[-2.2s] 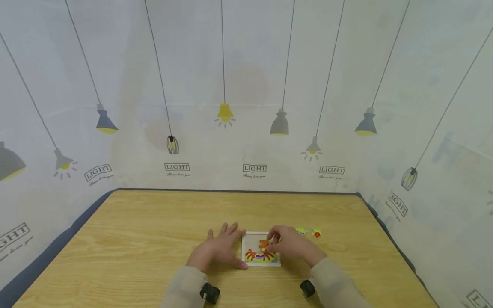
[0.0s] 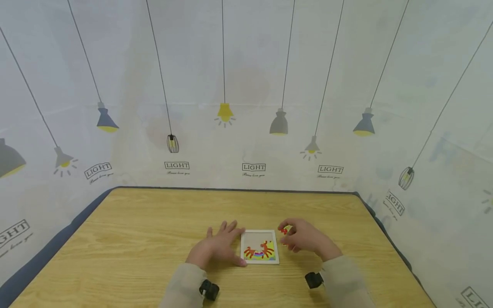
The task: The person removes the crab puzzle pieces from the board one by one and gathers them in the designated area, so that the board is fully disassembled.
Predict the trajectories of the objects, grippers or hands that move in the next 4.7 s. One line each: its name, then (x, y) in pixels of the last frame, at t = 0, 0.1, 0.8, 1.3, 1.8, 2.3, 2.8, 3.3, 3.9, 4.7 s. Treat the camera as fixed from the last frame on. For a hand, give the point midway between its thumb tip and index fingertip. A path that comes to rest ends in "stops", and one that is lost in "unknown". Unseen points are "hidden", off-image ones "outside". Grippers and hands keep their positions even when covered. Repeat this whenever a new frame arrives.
yellow puzzle piece with orange crab arm: (268, 246) (268, 246) (268, 246) (268, 246) (268, 245) (268, 246) (268, 246) (268, 246) (269, 239) (305, 225)
right hand: (278, 232) (272, 237) (269, 244) (270, 243) (269, 244) (271, 243) (270, 244) (270, 246) (269, 244) (304, 221)

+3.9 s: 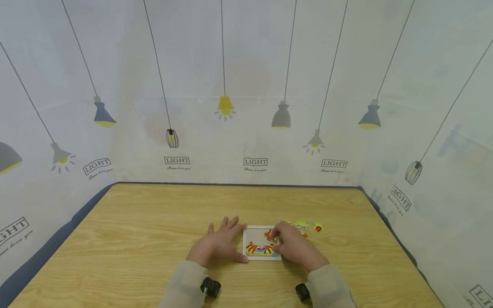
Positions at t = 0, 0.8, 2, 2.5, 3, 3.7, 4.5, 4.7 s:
yellow puzzle piece with orange crab arm: (271, 235) (308, 222) (319, 239) stops
right hand: (271, 240) (307, 217) (320, 234) (319, 233) (313, 225) (254, 240) (253, 246) (254, 246)

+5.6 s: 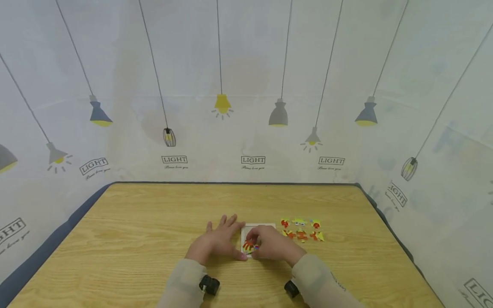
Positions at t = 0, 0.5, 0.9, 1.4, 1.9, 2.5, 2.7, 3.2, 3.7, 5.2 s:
striped crab legs corner puzzle piece: (249, 246) (249, 247) (250, 247) (259, 242) (284, 230) (290, 248) (290, 248) (290, 248) (290, 248) hidden
right hand: (250, 245) (251, 246) (252, 247) (261, 240) (283, 232) (290, 245) (290, 246) (290, 246) (290, 246) (262, 246)

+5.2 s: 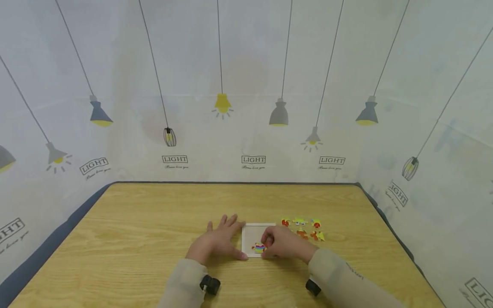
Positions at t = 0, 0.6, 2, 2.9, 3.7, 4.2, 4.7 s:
purple striped crab belly puzzle piece: (260, 248) (260, 249) (261, 251) (302, 232) (305, 249) stops
right hand: (262, 246) (262, 246) (263, 248) (300, 232) (305, 247) (305, 247) (297, 238)

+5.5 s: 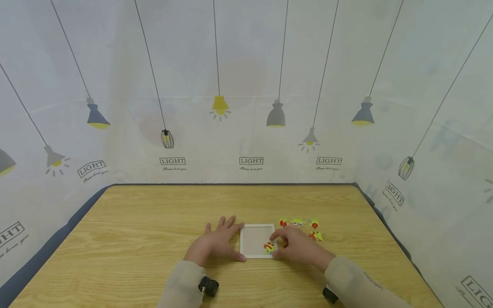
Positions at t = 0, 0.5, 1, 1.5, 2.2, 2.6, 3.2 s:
striped crab legs corner puzzle piece: (270, 247) (269, 247) (269, 247) (270, 246) (299, 231) (316, 240) (322, 249)
right hand: (270, 244) (269, 245) (269, 245) (268, 242) (294, 228) (311, 236) (318, 244)

